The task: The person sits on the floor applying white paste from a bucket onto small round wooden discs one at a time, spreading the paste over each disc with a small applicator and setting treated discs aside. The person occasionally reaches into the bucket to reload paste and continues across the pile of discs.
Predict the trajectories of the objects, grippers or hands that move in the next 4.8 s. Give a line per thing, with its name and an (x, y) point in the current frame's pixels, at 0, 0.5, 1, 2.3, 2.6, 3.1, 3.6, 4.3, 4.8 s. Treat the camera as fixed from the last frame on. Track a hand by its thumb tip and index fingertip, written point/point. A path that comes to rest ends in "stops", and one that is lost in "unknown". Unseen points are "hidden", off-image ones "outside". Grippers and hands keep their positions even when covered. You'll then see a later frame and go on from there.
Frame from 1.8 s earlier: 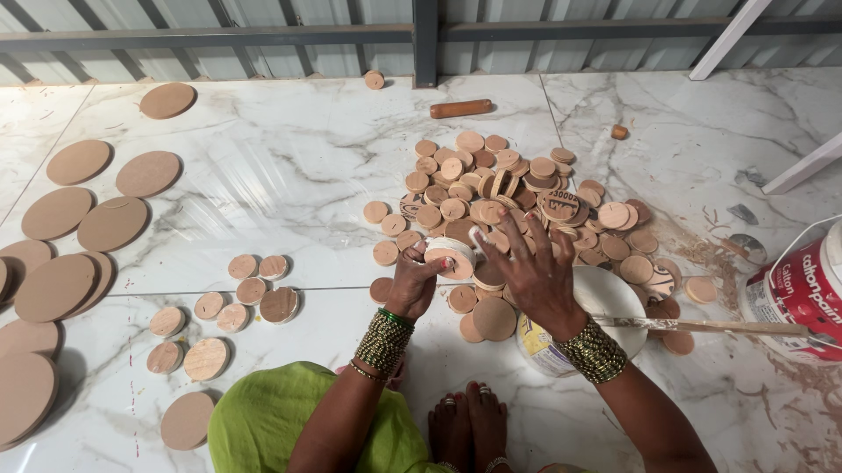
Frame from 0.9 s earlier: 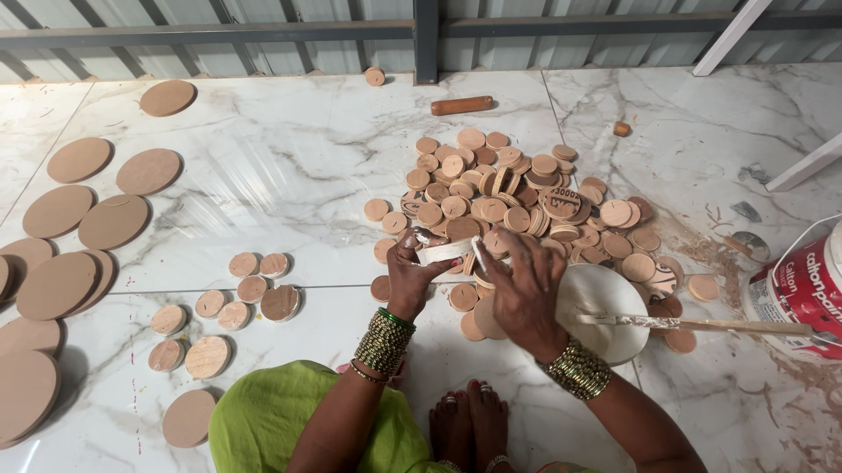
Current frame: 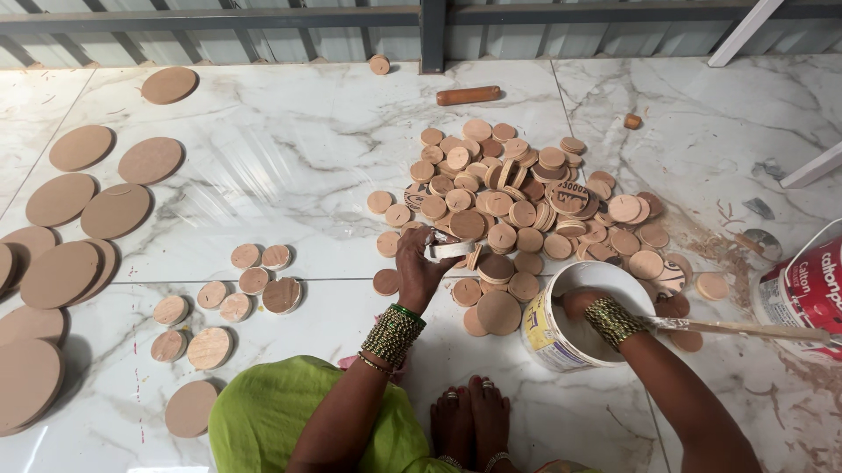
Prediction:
small wooden disc with white-coated rim: (451, 250) (447, 247) (453, 244) (443, 244) (444, 244) (438, 245) (417, 219) (189, 382) (266, 379)
left hand: (459, 257)/(444, 241) (457, 254)/(438, 242) (461, 256)/(451, 238) (456, 251)/(442, 236) (455, 251)/(442, 235) (453, 251)/(440, 236) (425, 224)/(412, 206) (203, 374)/(184, 372) (275, 377)/(265, 371)
right hand: (569, 317)/(557, 313) (574, 313)/(567, 308) (553, 256)/(533, 249) (467, 273)/(475, 229) (467, 270)/(479, 228) (453, 278)/(463, 231) (519, 229)/(506, 238) (523, 242)/(517, 234) (551, 264)/(551, 270)

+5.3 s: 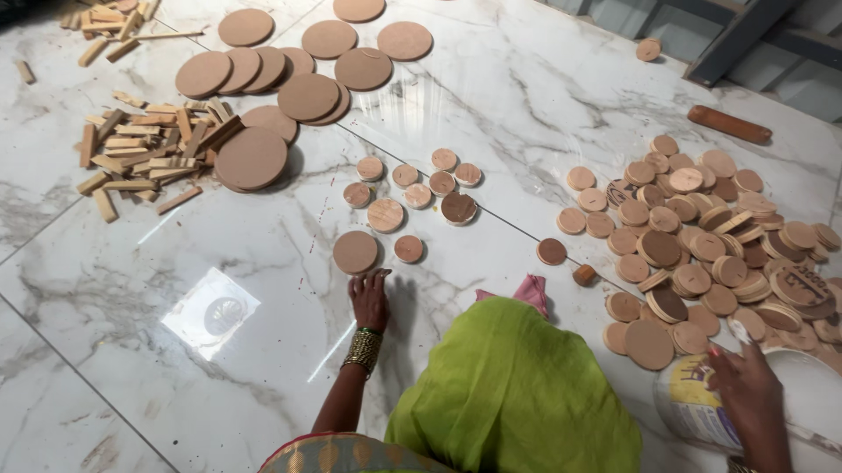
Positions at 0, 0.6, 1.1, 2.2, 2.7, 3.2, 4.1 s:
dark brown wooden disc: (551, 251) (551, 251) (551, 251) hidden (646, 209) (727, 236) (707, 254)
left hand: (381, 288)/(390, 266) (408, 246)/(419, 240) (510, 167)/(524, 159) (520, 259)/(519, 249) (611, 210)/(619, 208) (664, 247)/(662, 226) (651, 266)/(663, 250)
right hand: (711, 352)/(727, 337) (687, 347)/(700, 351) (803, 376)/(818, 357) (665, 400)/(662, 384) (827, 380)/(806, 377) (826, 315)/(820, 279) (707, 293)/(704, 275)

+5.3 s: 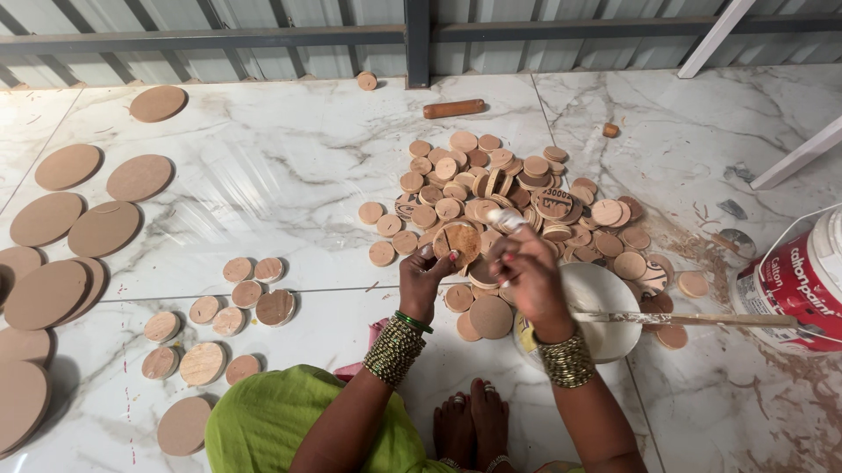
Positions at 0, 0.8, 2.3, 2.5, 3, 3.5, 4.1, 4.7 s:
dark brown wooden disc: (457, 244) (428, 228) (838, 335) (738, 368) (774, 399) stops
thick plywood disc: (465, 262) (465, 262) (465, 262) (465, 262) (460, 262) (458, 249) (458, 213) (427, 281)
left hand: (453, 256)/(453, 250) (421, 235)/(423, 241) (411, 303)/(410, 299) (414, 305)/(411, 301) (467, 275)/(450, 259) (455, 249)/(452, 249) (444, 220)/(430, 217) (412, 306)/(407, 287)
right hand: (510, 254)/(499, 221) (562, 235)/(558, 206) outside (768, 380)/(812, 406) (816, 448)/outside outside (775, 215)/(767, 216) (543, 316)/(545, 321)

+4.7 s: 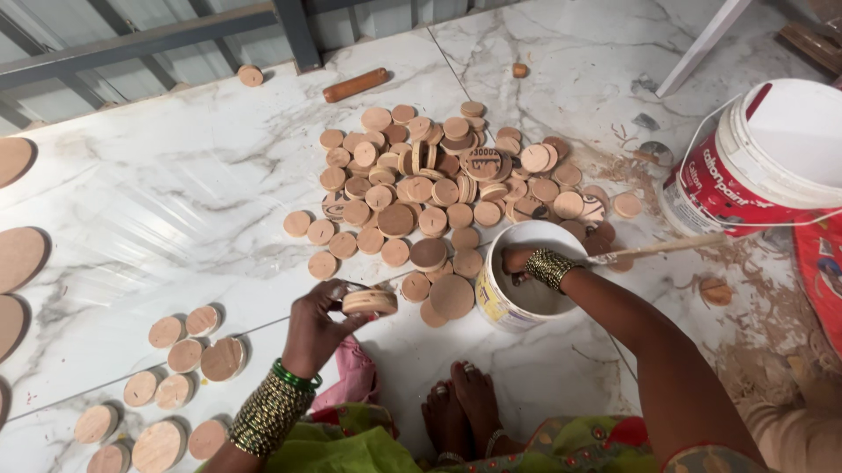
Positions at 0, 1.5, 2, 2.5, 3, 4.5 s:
thick plywood disc: (370, 304) (394, 249) (397, 249) (380, 252) (385, 251) (385, 257)
left hand: (370, 314)/(359, 296) (407, 250)/(391, 241) (405, 252)/(389, 241) (391, 251)/(375, 245) stops
right hand: (503, 272)/(505, 276) (445, 222)/(426, 207) (437, 235)/(422, 219) (417, 273)/(390, 236) (426, 251)/(411, 217) (434, 256)/(407, 224)

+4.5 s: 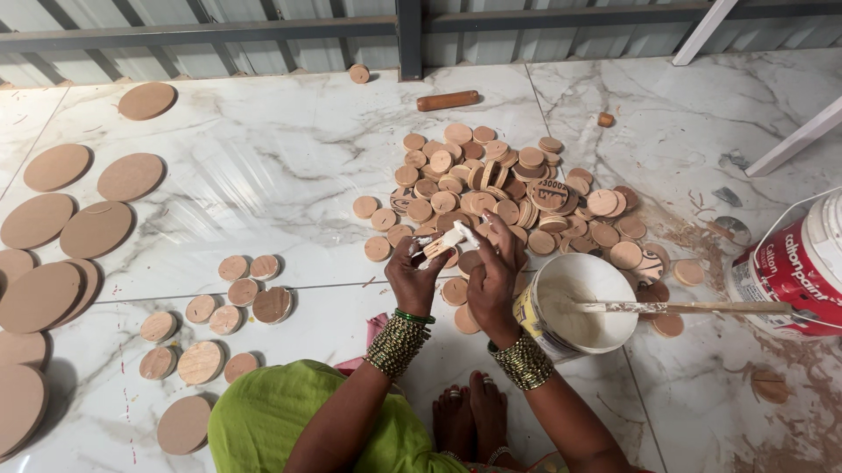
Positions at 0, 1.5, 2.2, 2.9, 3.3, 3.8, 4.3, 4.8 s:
right hand: (483, 262)/(467, 225) (488, 263)/(489, 228) (475, 274)/(459, 251) (476, 276)/(461, 242) (485, 257)/(484, 221) (473, 271)/(453, 234) (491, 253)/(470, 217) (479, 263)/(450, 231)

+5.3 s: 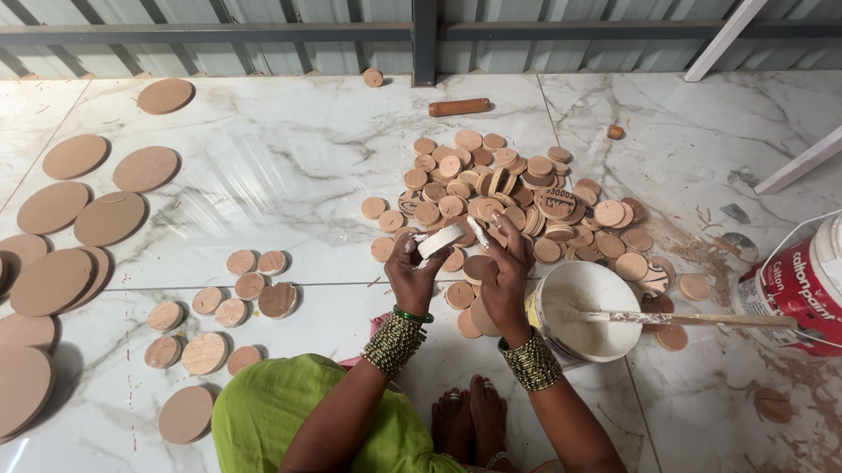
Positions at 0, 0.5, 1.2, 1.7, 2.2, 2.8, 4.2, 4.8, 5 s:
right hand: (493, 263)/(476, 227) (498, 260)/(483, 227) (582, 306)/(570, 298) (562, 317)/(544, 310) (559, 316)/(547, 312) (591, 303)/(575, 298) (473, 273)/(463, 233) (476, 273)/(470, 236) (466, 284)/(451, 247)

